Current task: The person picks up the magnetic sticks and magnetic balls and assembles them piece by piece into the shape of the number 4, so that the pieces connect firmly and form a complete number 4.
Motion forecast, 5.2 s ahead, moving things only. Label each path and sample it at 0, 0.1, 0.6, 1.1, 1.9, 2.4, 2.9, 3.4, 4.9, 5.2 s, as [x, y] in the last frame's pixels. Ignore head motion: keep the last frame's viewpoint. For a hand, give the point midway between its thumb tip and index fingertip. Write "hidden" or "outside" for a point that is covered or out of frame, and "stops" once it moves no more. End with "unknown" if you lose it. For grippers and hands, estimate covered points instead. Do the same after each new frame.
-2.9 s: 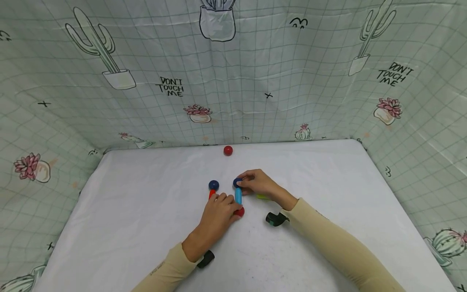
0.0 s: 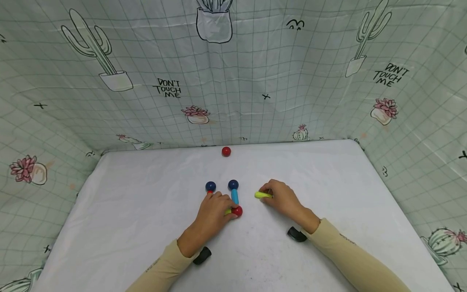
yellow-green magnetic stick: [263, 195] [263, 195] [260, 203] [256, 215] [244, 226] [241, 227] stops
right hand: [263, 195] [262, 195] [260, 201] [255, 212] [245, 223] [242, 224] [241, 223] [240, 222] [237, 156] [233, 152]

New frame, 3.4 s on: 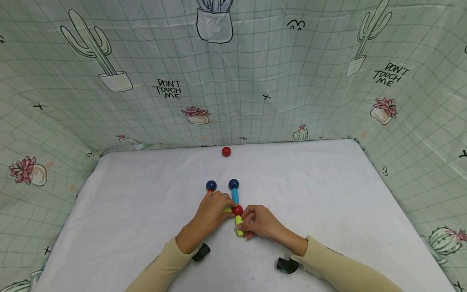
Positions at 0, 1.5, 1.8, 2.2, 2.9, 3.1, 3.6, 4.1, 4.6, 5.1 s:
red magnetic ball: [226, 152] [226, 152] [226, 152] [226, 152] [225, 153] [226, 154] [233, 162] [243, 176] [252, 192] [251, 220]
right hand: [241, 222] [237, 156] [233, 152] [230, 150] [226, 152] [226, 154] [234, 162] [244, 175] [253, 191] [252, 218]

